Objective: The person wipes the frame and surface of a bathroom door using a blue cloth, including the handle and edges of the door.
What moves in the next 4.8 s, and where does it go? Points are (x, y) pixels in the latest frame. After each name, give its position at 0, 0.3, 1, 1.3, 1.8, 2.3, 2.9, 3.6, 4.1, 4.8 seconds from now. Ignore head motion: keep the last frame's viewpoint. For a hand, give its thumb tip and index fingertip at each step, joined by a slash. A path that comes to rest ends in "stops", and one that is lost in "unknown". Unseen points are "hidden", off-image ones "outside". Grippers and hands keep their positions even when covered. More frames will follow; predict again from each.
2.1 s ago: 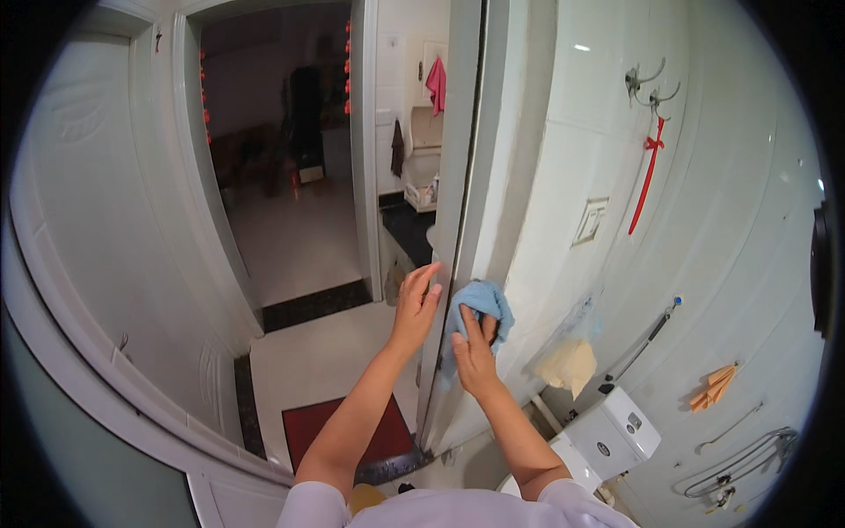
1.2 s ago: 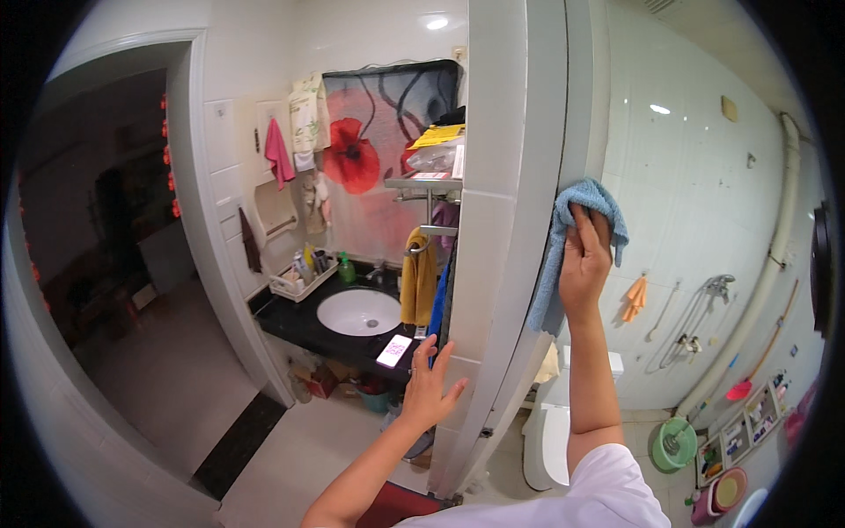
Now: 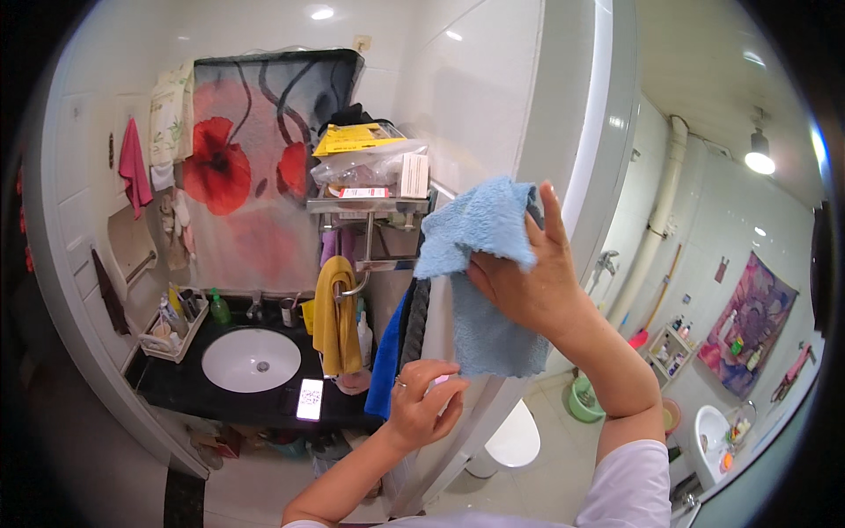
light blue cloth: (486, 257) (437, 371) (467, 291) (423, 392) (427, 410) (429, 421) (423, 493) (500, 475) (416, 427) (431, 436)
left hand: (453, 391)/(461, 386) (439, 427)/(412, 392) (514, 294)/(479, 253) (455, 398)/(437, 376) (443, 420)/(432, 403) (452, 454)/(451, 427) (535, 504)/(539, 499) (453, 492)/(455, 450) (438, 450)/(429, 430) (440, 454)/(436, 444)
right hand: (474, 268)/(469, 248) (441, 387)/(464, 379) (545, 291)/(565, 253) (534, 309)/(544, 272) (536, 311)/(538, 282) (487, 466)/(504, 439) (459, 503)/(436, 500) (530, 481)/(507, 463) (534, 395)/(554, 366) (530, 377)/(569, 355)

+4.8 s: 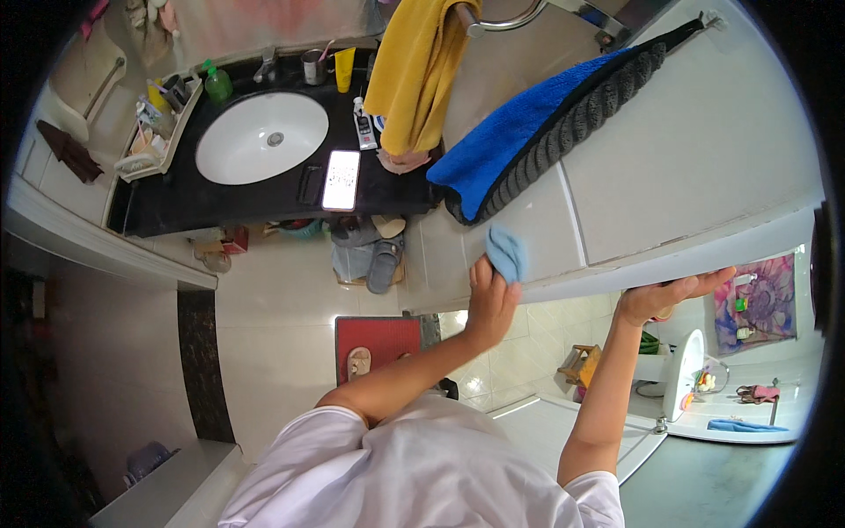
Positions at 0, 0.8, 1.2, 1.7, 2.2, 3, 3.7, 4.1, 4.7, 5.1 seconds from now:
light blue cloth: (506, 255) (415, 253) (543, 237) (703, 150) hidden hidden hidden hidden hidden hidden
left hand: (513, 284)/(509, 267) (437, 259)/(433, 262) (556, 281)/(553, 254) (692, 190)/(712, 163) unknown
right hand: (685, 260)/(725, 261) (680, 259)/(729, 251) (678, 272)/(710, 258) (684, 238)/(729, 228) (675, 226)/(723, 234) (668, 223)/(716, 229) (650, 213)/(702, 223) (635, 209)/(684, 215) (637, 212)/(689, 217) (640, 207)/(694, 213)

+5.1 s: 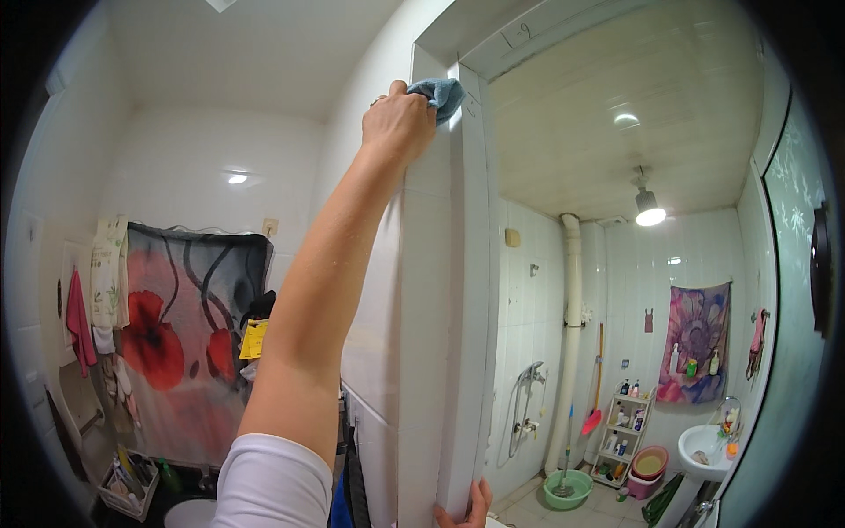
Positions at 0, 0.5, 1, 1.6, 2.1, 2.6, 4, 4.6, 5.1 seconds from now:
light blue cloth: (437, 98) (427, 82) (429, 88) (457, 107) (447, 239) (412, 198) (438, 250) (507, 360) (482, 336)
left hand: (430, 113)/(417, 120) (445, 101)/(438, 88) (451, 104)/(444, 95) (493, 122)/(483, 98) (480, 282)/(483, 246) (448, 248)/(444, 213) (446, 270)/(446, 239) (490, 374)/(496, 341) (440, 303)/(420, 248)
right hand: (435, 507)/(472, 481) (431, 508)/(469, 482) (432, 509)/(471, 483) (434, 513)/(471, 483) (436, 510)/(476, 480) (439, 508)/(475, 477) (438, 508)/(473, 478) (478, 492)/(510, 452) (487, 356)/(523, 313)

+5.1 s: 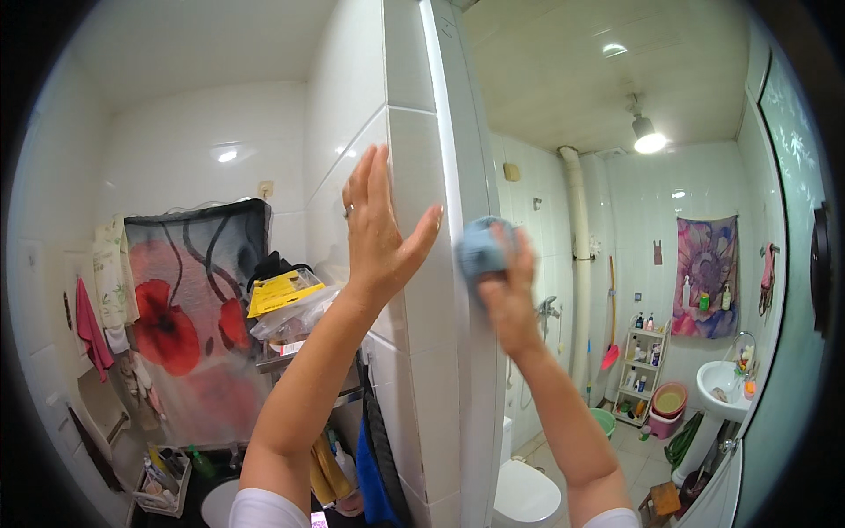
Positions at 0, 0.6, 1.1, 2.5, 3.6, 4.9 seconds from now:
light blue cloth: (483, 249) (443, 44) (437, 13) (492, 243) (563, 155) outside
left hand: (433, 216)/(405, 160) (425, 239)/(385, 171) (427, 241)/(388, 173) (466, 241)/(437, 180) (552, 136)/(552, 113) outside
right hand: (492, 270)/(523, 221) (431, 59)/(461, 27) (431, 31)/outside (476, 282)/(496, 225) (756, 257)/(752, 201) unknown

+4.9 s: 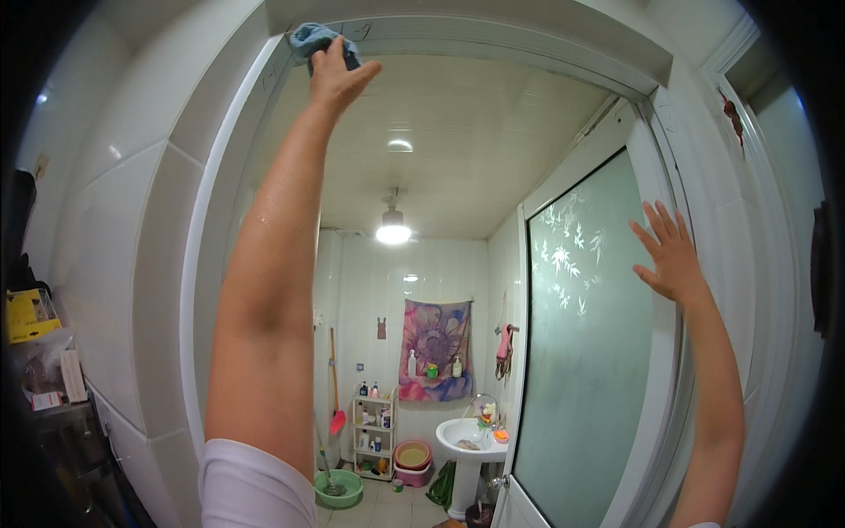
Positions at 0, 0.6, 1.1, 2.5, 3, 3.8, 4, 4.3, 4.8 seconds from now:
light blue cloth: (321, 45) (395, 39) (449, 35) (634, 91) (662, 133) (674, 373) (655, 451) (684, 382) (648, 516)
left hand: (375, 66)/(334, 37) (484, 39)/(412, 25) (538, 42)/(467, 25) (676, 110)/(644, 90) (668, 135)/(658, 113) (675, 395)/(683, 379) (655, 464)/(664, 455) (678, 392)/(690, 380) outside/(666, 507)
right hand: (641, 268)/(636, 223) (674, 222)/(672, 208) (693, 236)/(687, 202) (687, 236)/(684, 208) (689, 234)/(687, 201) (708, 281)/(712, 244) (710, 286)/(712, 250) (710, 285)/(710, 249) (712, 296)/(705, 265)

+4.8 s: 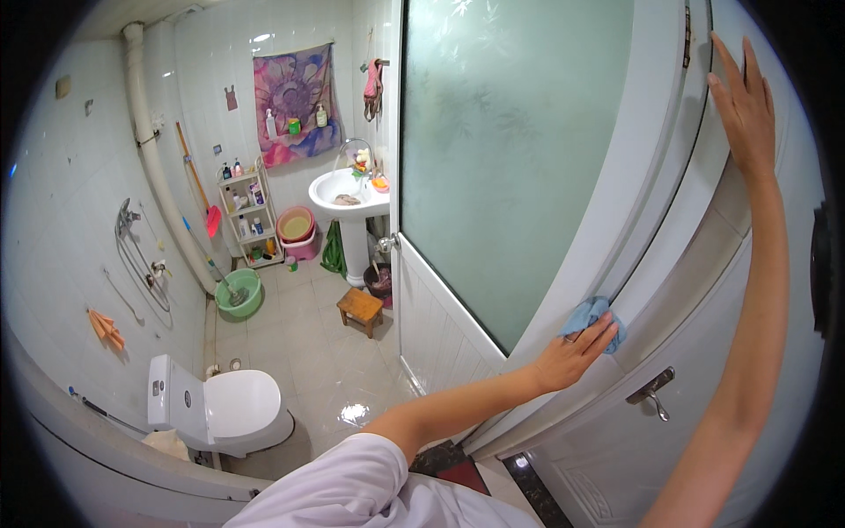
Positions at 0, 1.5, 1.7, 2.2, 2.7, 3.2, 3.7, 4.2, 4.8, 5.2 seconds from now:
light blue cloth: (594, 323) (547, 424) (596, 397) (673, 300) (767, 346) (734, 258) (678, 342) (691, 330) (750, 227) hidden
left hand: (593, 341)/(618, 319) (555, 432)/(549, 428) (554, 409)/(564, 397) (654, 348)/(662, 317) (639, 399)/(653, 397) (626, 379)/(639, 377) (662, 392)/(678, 380) (674, 353)/(689, 330) (745, 225)/(745, 214) (777, 109)/(777, 105)
right hand: (716, 77)/(713, 38) (552, 430)/(558, 416) (599, 408)/(611, 396) (660, 314)/(685, 295) (751, 356)/(761, 339) (715, 282)/(727, 260) (686, 349)/(689, 329) (701, 381)/(697, 345) (660, 376)/(659, 365) (685, 328)/(688, 318)

